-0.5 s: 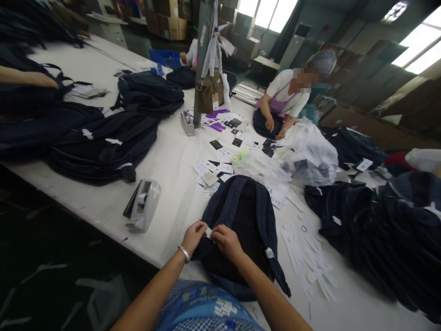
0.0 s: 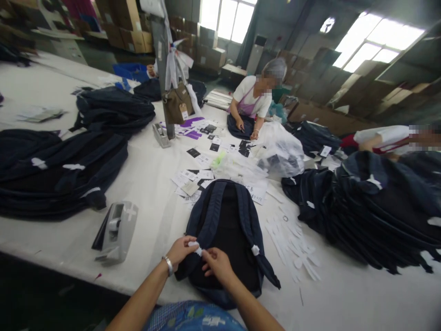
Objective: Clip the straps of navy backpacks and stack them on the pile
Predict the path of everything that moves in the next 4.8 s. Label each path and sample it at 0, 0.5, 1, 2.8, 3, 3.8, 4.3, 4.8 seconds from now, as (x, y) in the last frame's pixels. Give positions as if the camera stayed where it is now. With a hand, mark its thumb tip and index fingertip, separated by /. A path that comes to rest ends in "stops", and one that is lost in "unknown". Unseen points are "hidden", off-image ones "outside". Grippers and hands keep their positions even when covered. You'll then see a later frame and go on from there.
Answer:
navy backpack: (226, 235) (227, 239) (226, 243) (236, 243) (238, 244) (233, 241) (234, 241) (231, 240)
white paper strap wrap: (197, 248) (199, 263) hidden (241, 265) stops
left hand: (198, 249)/(197, 244) (195, 243)/(194, 236) (214, 253)/(213, 249) (238, 254)/(234, 253) unknown
right hand: (202, 255)/(203, 259) (210, 260)/(209, 262) (270, 272)/(271, 263) (261, 253)/(257, 249) (269, 255)/(263, 255) (250, 260)/(246, 258) (258, 255)/(250, 255) (281, 274)/(278, 270)

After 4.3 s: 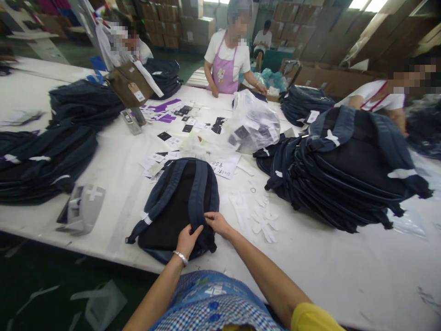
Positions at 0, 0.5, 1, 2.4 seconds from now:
navy backpack: (179, 207) (179, 207) (171, 207) (168, 210)
left hand: (203, 226)/(201, 224) (205, 225)/(201, 220) (194, 227)/(191, 221) (191, 231)/(190, 224)
right hand: (202, 218)/(197, 218) (233, 234)/(232, 231) (237, 257)/(234, 247) (250, 250)/(247, 249)

